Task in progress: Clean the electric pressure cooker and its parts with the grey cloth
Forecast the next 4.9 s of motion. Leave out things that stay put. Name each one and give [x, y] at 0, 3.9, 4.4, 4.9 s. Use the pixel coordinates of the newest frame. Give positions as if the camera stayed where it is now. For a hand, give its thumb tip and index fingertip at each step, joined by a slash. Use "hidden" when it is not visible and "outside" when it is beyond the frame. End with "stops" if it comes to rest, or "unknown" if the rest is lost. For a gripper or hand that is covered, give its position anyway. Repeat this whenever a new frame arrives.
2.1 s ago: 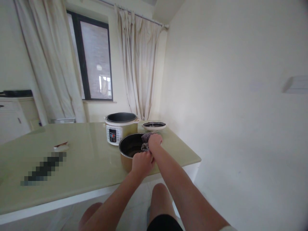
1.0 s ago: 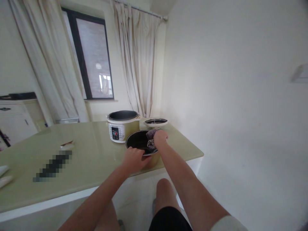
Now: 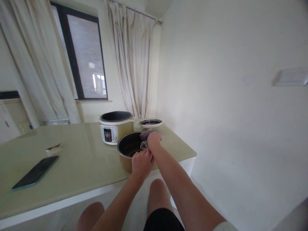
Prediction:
copper-coloured inner pot with black lining: [134, 151] [163, 133] stops
left hand: [152, 155]/[150, 155] [129, 124]/[127, 119] [126, 133]/[119, 131] [132, 133]/[131, 122]

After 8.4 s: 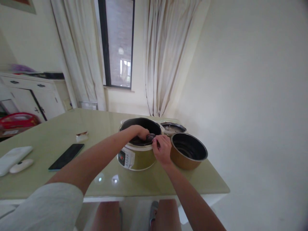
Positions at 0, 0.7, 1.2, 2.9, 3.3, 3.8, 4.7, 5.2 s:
grey patterned cloth: [146, 139] [142, 140] [140, 123] [143, 139] [138, 117] [132, 96] [131, 125] [133, 133]
left hand: [143, 141]/[147, 140] [140, 139]/[143, 135] [140, 122]/[140, 120] [137, 131]/[140, 132] [130, 114]/[139, 108] [135, 102]/[133, 97] [127, 124]/[137, 117] unknown

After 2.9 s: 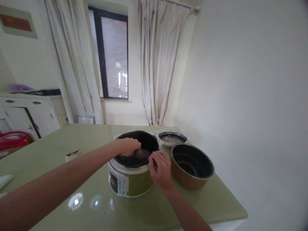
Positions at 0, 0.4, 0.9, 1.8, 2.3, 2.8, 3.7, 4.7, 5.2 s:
grey patterned cloth: [139, 157] [132, 131] [125, 109] [126, 140] [127, 151] [129, 167] [137, 152] [148, 158] [145, 155]
white and gold electric pressure cooker body: [134, 165] [134, 165] [133, 165] [132, 166] [128, 170] [129, 169] [145, 165] [147, 165] [149, 166]
left hand: [131, 148]/[136, 148] [123, 129]/[133, 122] [128, 116]/[126, 110] [120, 140]/[132, 131] unknown
right hand: [151, 157]/[149, 160] [152, 158]/[149, 161] [152, 158]/[150, 162] [150, 157]/[148, 161] [149, 155]/[147, 160] [150, 155]/[148, 160] [153, 157]/[156, 164] [158, 166]/[155, 157] [166, 168]/[161, 157]

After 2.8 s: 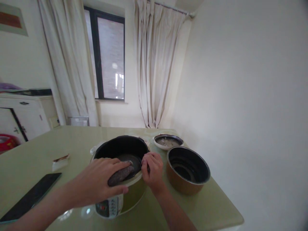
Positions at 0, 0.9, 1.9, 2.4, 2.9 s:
grey patterned cloth: [121, 175] [131, 157] [143, 164] [140, 161] [159, 165]
white and gold electric pressure cooker body: [121, 176] [140, 171] [141, 172] stops
left hand: [126, 186]/[129, 165] [137, 156]/[131, 156] [145, 161]/[138, 162] [150, 162]/[139, 163] [159, 158]/[157, 158]
right hand: [144, 160]/[142, 166] [148, 162]/[151, 170] [152, 173]/[150, 163] [161, 175]/[156, 163] [163, 176]/[164, 157]

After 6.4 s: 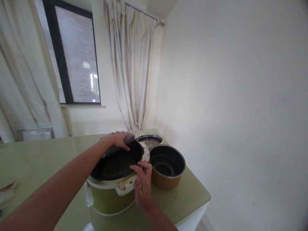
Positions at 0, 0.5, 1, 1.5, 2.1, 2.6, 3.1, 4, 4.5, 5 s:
grey patterned cloth: [123, 141] [126, 139] [133, 143] [136, 145] [139, 149] [133, 156] [130, 150] [118, 151] [130, 160] [129, 126]
white and gold electric pressure cooker body: [116, 178] [117, 178] [117, 179] [107, 179] [114, 177] stops
left hand: [130, 147]/[130, 135] [129, 144]/[136, 138] [131, 149]/[140, 138] unknown
right hand: [137, 179]/[131, 168] [138, 180]/[130, 168] [137, 181]/[131, 168] [138, 169]/[128, 163] [138, 176]/[131, 166] [138, 179]/[131, 167] stops

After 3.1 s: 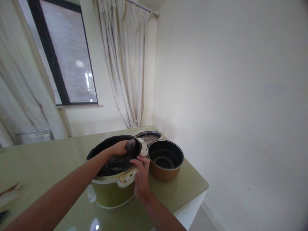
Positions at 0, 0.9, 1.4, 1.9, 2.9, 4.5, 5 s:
grey patterned cloth: [129, 147] [117, 149] [130, 156] [127, 123] [140, 144] hidden [130, 155]
left hand: [127, 155]/[132, 148] [115, 149]/[119, 147] [130, 158]/[135, 158] [127, 131]/[131, 123] [139, 145]/[145, 144] unknown

